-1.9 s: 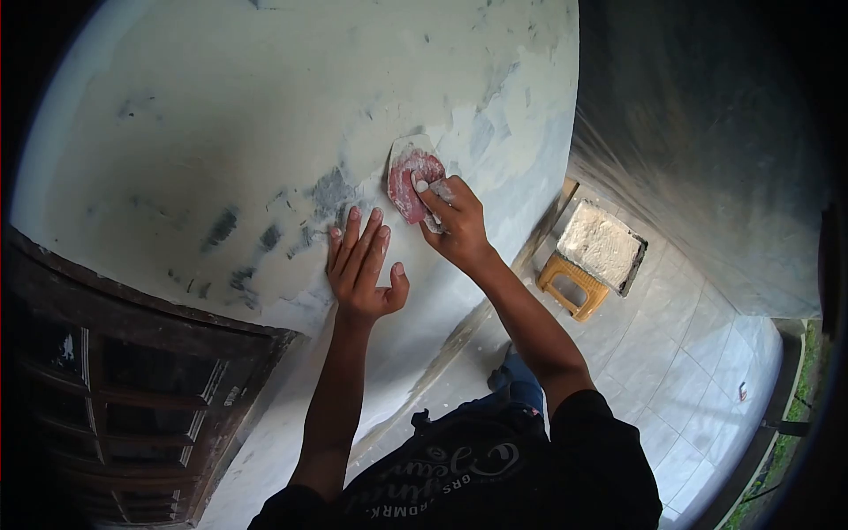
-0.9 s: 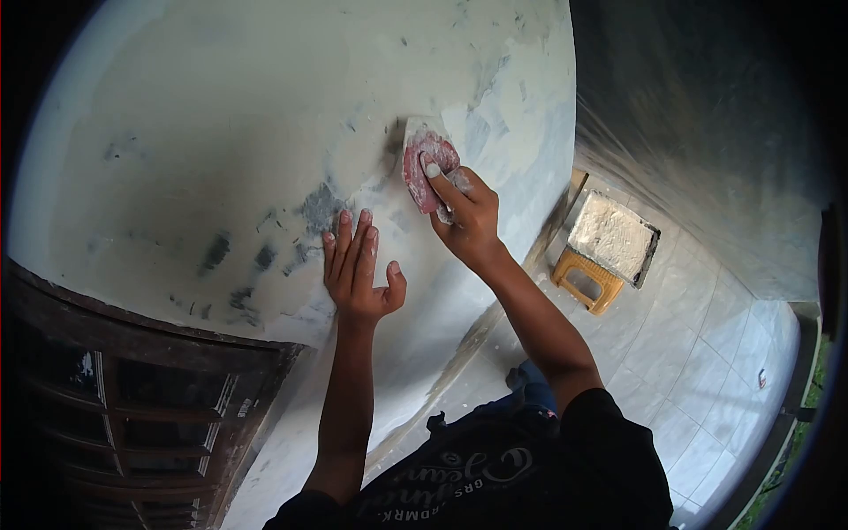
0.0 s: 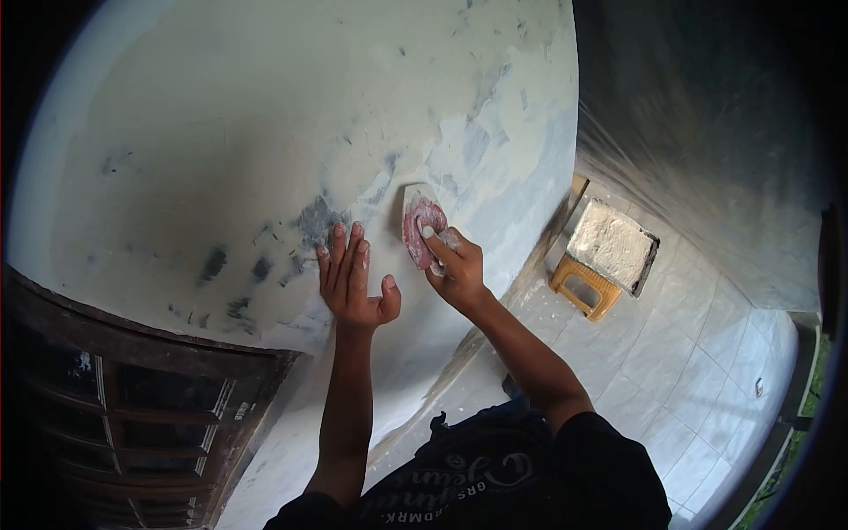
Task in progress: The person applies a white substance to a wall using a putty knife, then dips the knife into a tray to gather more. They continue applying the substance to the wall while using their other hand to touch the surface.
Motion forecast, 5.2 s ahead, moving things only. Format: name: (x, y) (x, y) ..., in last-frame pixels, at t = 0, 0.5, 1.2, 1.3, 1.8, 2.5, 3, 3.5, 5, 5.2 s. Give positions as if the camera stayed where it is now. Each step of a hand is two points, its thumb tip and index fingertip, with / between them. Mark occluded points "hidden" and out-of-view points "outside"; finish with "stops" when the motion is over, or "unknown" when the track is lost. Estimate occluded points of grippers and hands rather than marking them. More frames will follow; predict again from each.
red putty knife: (423, 227) (415, 229) (418, 189) (403, 168) (412, 176) (404, 206) (390, 184) (409, 173) (407, 253) (414, 190)
left hand: (382, 273)/(360, 236) (387, 272)/(365, 232) (389, 285)/(355, 237) stops
right hand: (427, 260)/(421, 230) (420, 265)/(413, 233) (420, 231)/(417, 196) (414, 213)/(404, 176) (415, 218)/(412, 181) (415, 237)/(404, 205) (402, 226)/(391, 191) (414, 218)/(411, 177) (406, 283)/(404, 250) (410, 226)/(414, 191)

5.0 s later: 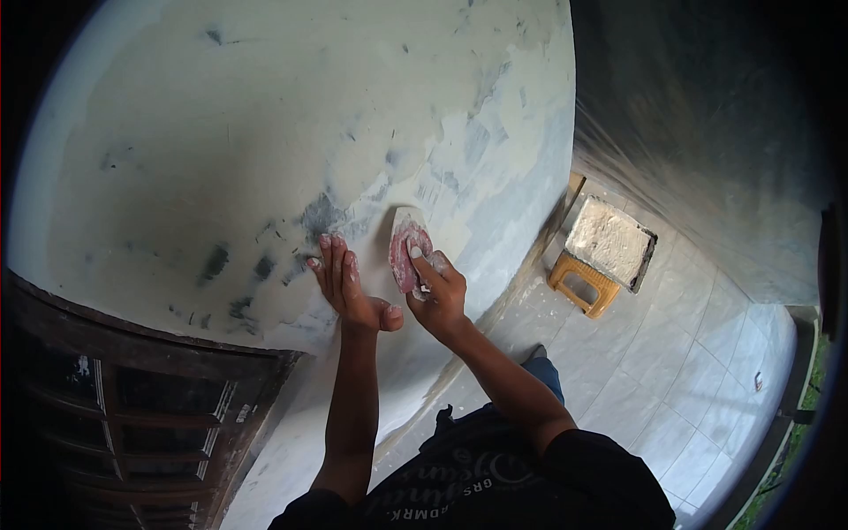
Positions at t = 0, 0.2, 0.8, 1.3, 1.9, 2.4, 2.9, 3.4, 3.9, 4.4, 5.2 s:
red putty knife: (409, 250) (417, 187) (421, 224) (404, 175) (455, 186) (390, 188) (397, 158) (432, 190) (424, 261) (381, 171) (408, 207)
left hand: (390, 303)/(340, 246) (394, 304)/(343, 248) (394, 303)/(343, 247) (394, 300)/(342, 246) (396, 297)/(345, 246) (391, 308)/(337, 252) (393, 308)/(336, 252) (390, 307)/(334, 251) (390, 310)/(333, 253) (384, 316)/(330, 257) (384, 322)/(324, 263)
right hand: (409, 281)/(407, 247) (413, 223)/(418, 187) (422, 258)/(424, 224) (419, 213)/(409, 178) (454, 217)/(452, 210) (394, 228)/(388, 190) (404, 200)/(408, 159) (421, 218)/(437, 176) (418, 290)/(426, 256) (391, 213)/(380, 170) (417, 236)/(406, 201)

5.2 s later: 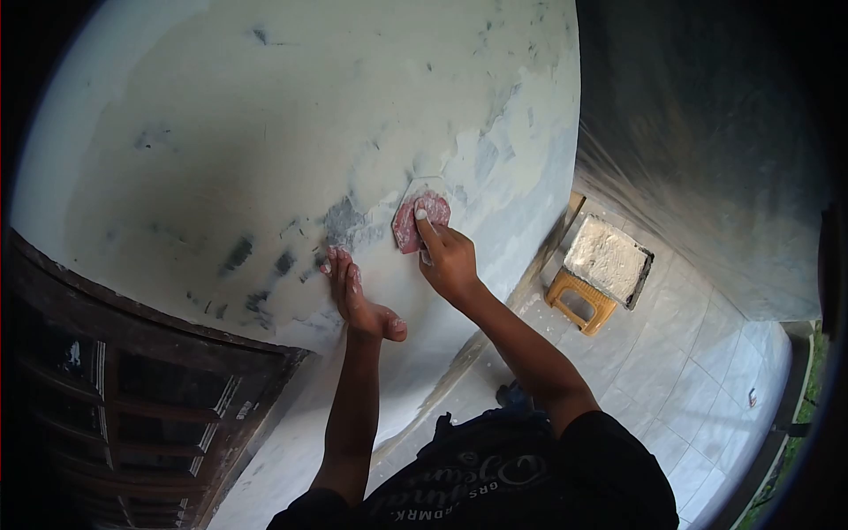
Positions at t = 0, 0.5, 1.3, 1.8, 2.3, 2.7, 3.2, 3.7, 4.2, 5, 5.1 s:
red putty knife: (420, 216) (421, 185) (427, 253) (410, 205) (422, 182) (439, 254) (429, 292) (410, 194) (415, 160) (433, 232) (441, 247)
right hand: (427, 245)/(420, 210) (424, 224)/(422, 180) (428, 284)/(429, 249) (414, 243)/(412, 200) (423, 225)/(433, 181) (433, 285)/(439, 249) (426, 318)/(428, 288) (408, 234)/(410, 189) (415, 208)/(418, 161) (430, 268)/(435, 229) (434, 276)/(443, 242)

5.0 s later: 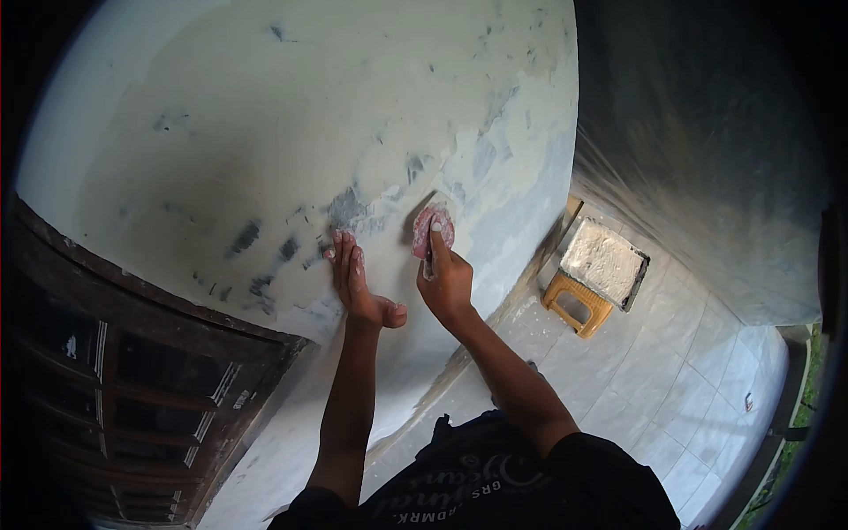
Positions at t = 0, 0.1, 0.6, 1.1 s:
red putty knife: (432, 227) (440, 241) (442, 230) (406, 268)
right hand: (428, 261)/(434, 224) (432, 269)/(442, 235) (436, 264)/(439, 227) (406, 304)/(406, 269)

